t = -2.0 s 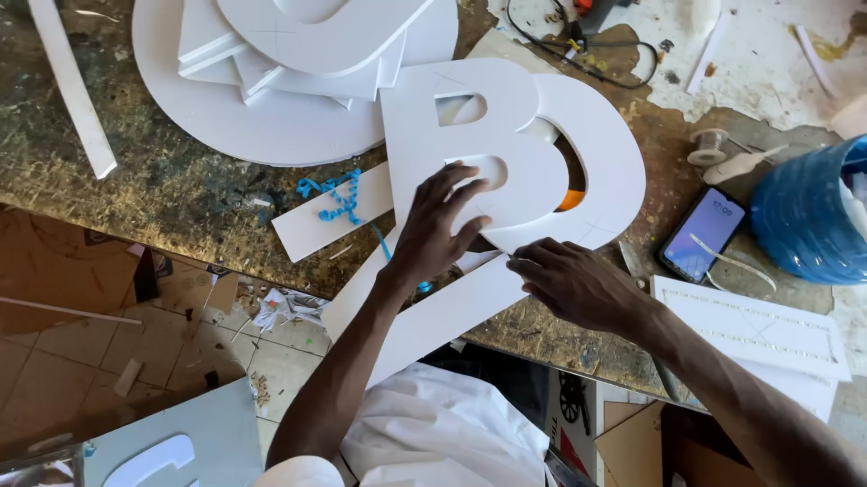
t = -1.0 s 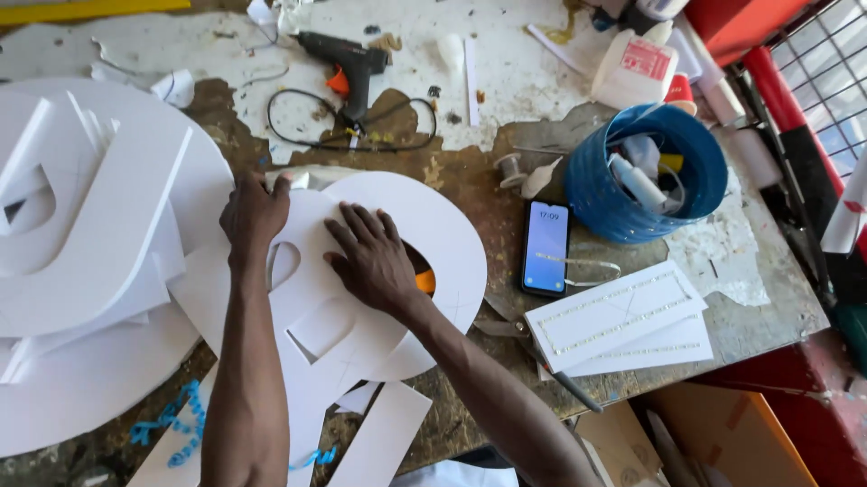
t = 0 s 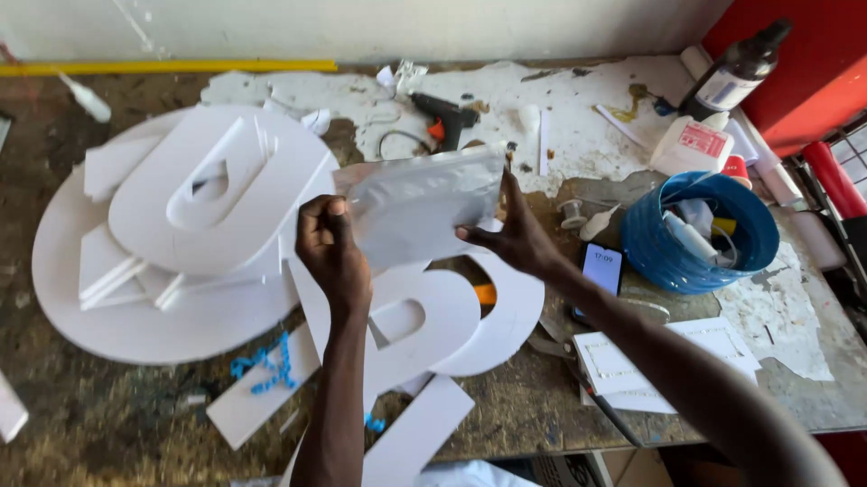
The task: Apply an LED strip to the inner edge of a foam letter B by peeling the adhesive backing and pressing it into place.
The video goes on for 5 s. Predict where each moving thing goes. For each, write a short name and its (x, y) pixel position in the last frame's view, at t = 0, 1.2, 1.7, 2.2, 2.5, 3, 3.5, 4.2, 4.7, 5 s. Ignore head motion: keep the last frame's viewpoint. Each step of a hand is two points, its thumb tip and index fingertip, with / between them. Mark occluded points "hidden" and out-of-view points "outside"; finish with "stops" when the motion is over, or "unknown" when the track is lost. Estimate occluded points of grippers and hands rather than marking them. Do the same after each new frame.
silver foil pouch: (423, 207) (488, 333) (504, 337) (512, 346) (517, 351) (516, 350) (518, 352) (516, 352) (519, 355) (522, 357)
left hand: (337, 204)/(342, 207) (469, 314)/(473, 338) (497, 321)/(506, 342) (500, 329)/(510, 352) (502, 329)/(513, 352) (509, 334)/(516, 355) (529, 346)/(522, 357) (526, 342)/(524, 351) (526, 347)/(528, 357) (526, 345)/(529, 356)
right hand: (444, 238)/(486, 155) (518, 359)/(489, 338) (515, 369)/(505, 346) (519, 360)/(505, 348) (524, 372)/(510, 366) (521, 369)/(516, 369) (523, 364)/(519, 359) (524, 366)/(519, 361) (526, 382)/(531, 374) (543, 392)/(531, 379)

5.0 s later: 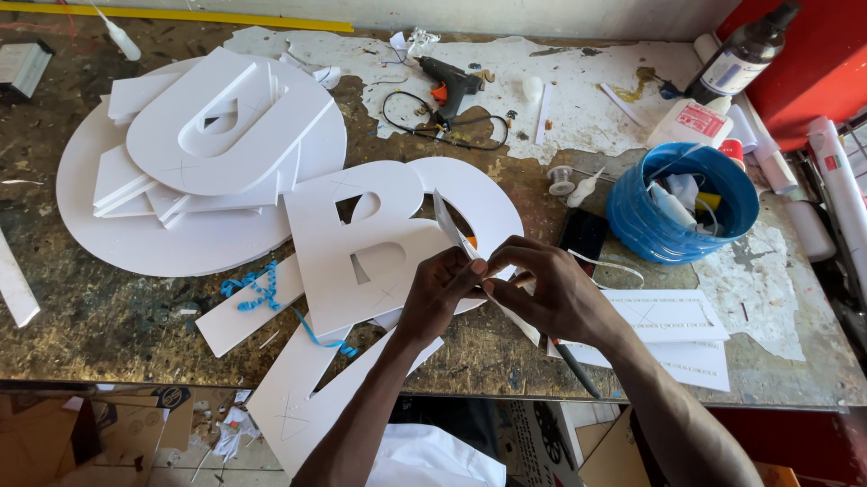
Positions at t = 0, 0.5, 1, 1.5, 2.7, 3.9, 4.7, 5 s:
silver foil pouch: (474, 260) (475, 246) (468, 240) (481, 256) (467, 251) (381, 87) stops
white and blue LED strip reel: hidden hidden hidden hidden hidden (411, 228) (469, 272) (548, 185)
LED strip with blue backing: hidden hidden hidden hidden hidden (504, 227) (469, 199) (434, 211)
left hand: (482, 256)/(487, 273) (499, 269)/(497, 275) (487, 267)/(488, 288) (474, 280)/(472, 295) (409, 291)/(431, 253) (403, 233)/(388, 217) (434, 248)/(437, 238) (347, 221)/(385, 221)
right hand: (488, 287)/(481, 281) (500, 275)/(502, 283) (495, 275)/(498, 275) (525, 244)/(529, 262) (523, 247)/(507, 234) (536, 250)/(521, 260) (469, 249)/(473, 244) (562, 209)/(571, 189)

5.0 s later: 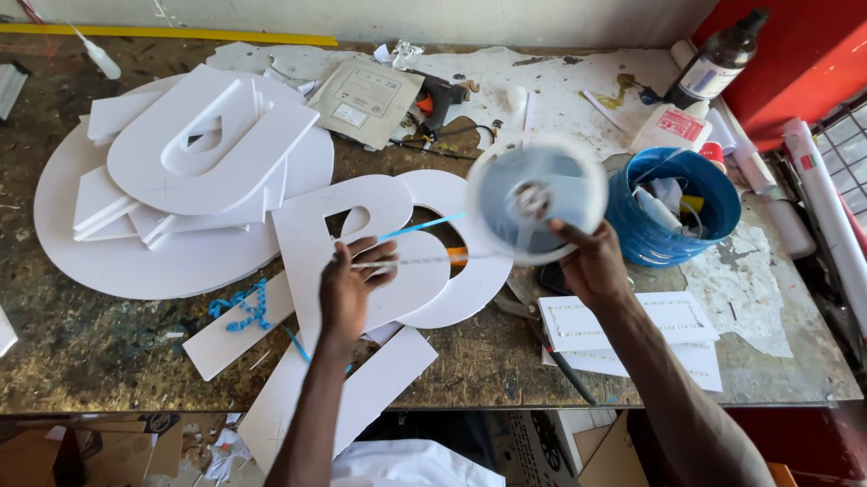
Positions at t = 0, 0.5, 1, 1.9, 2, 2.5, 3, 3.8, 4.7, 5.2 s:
white and blue LED strip reel: (535, 198) (481, 228) (413, 235) (510, 348) (534, 344) (550, 277) stops
LED strip with blue backing: (423, 227) (474, 319) (524, 315) (469, 245) (428, 277) (366, 255) (458, 318) (422, 306) (474, 313) (474, 320)
left hand: (334, 240)/(374, 238) (484, 266)/(447, 210) (411, 232)/(381, 212) (435, 292)/(468, 264) (402, 253)/(422, 247) (379, 260)/(382, 238) (425, 357)/(428, 376) (361, 247)/(389, 241) (469, 321)/(476, 288) (346, 342)/(458, 300)
right hand: (550, 222)/(558, 201) (500, 244)/(508, 222) (499, 292)/(488, 270) (519, 322)/(507, 305) (540, 318)/(530, 298) (578, 246)/(583, 223) (515, 206)/(499, 213) (478, 338)/(473, 347) (479, 308)/(475, 309) (502, 314)/(487, 317)

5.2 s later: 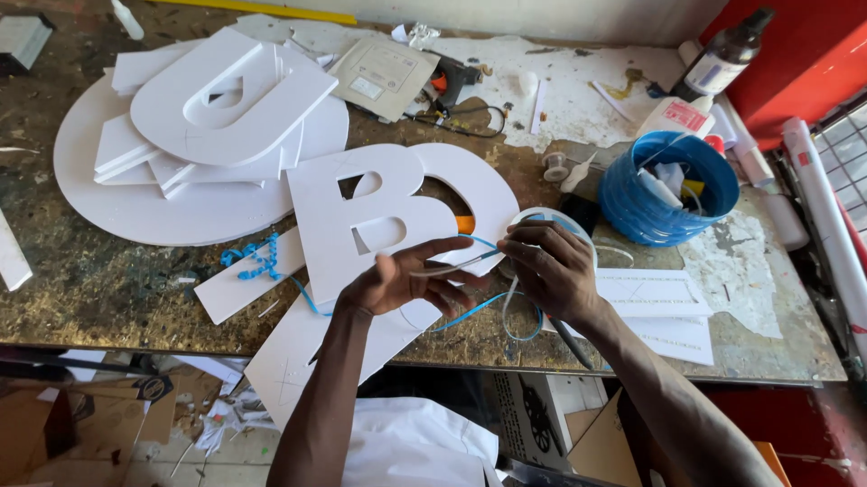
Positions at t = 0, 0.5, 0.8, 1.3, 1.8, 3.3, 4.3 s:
LED strip with blue backing: (488, 253) (491, 265) (496, 251) (501, 246) stops
left hand: (369, 262)/(471, 242) (485, 277)/(495, 266) (490, 260)/(492, 252) (501, 257)/(502, 247) stops
right hand: (514, 248)/(500, 250) (502, 244)/(498, 253) (506, 240)/(506, 227) (509, 248)/(502, 245) (511, 249)/(507, 253) stops

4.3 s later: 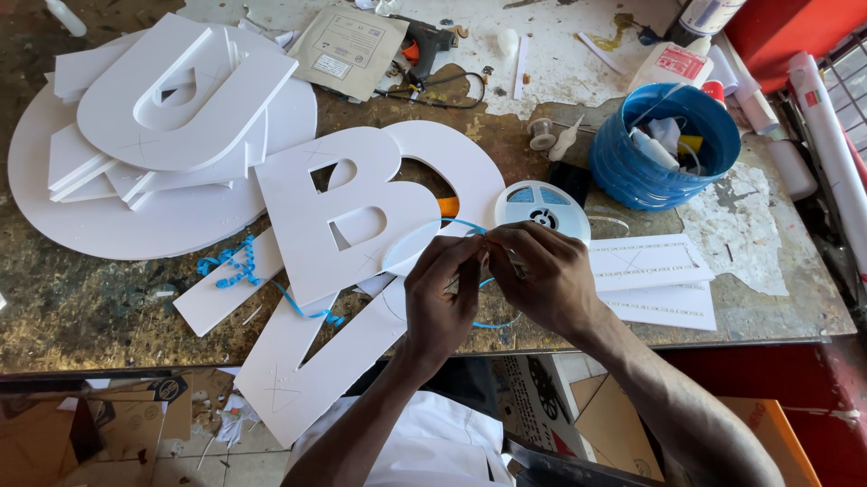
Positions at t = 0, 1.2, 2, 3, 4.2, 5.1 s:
right hand: (492, 240)/(486, 244) (498, 237)/(493, 249) (493, 241)/(490, 245) (499, 245)/(499, 256) (497, 252)/(491, 249) (523, 239)/(516, 239)

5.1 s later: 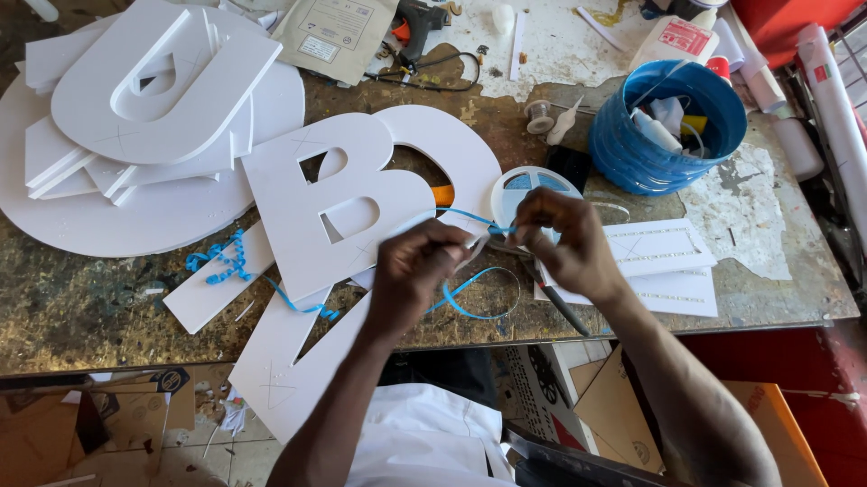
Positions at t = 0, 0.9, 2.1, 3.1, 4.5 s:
LED strip with blue backing: (481, 243) (397, 229) (404, 225) (377, 187) (399, 204)
left hand: (460, 250)/(470, 240) (357, 222)/(367, 202) (402, 219)/(368, 170) (338, 186)/(345, 195) (374, 234)/(382, 213)
right hand: (520, 231)/(513, 231) (421, 223)/(405, 225) (414, 233)/(407, 249) (411, 187)/(410, 197) (417, 196)/(436, 209)

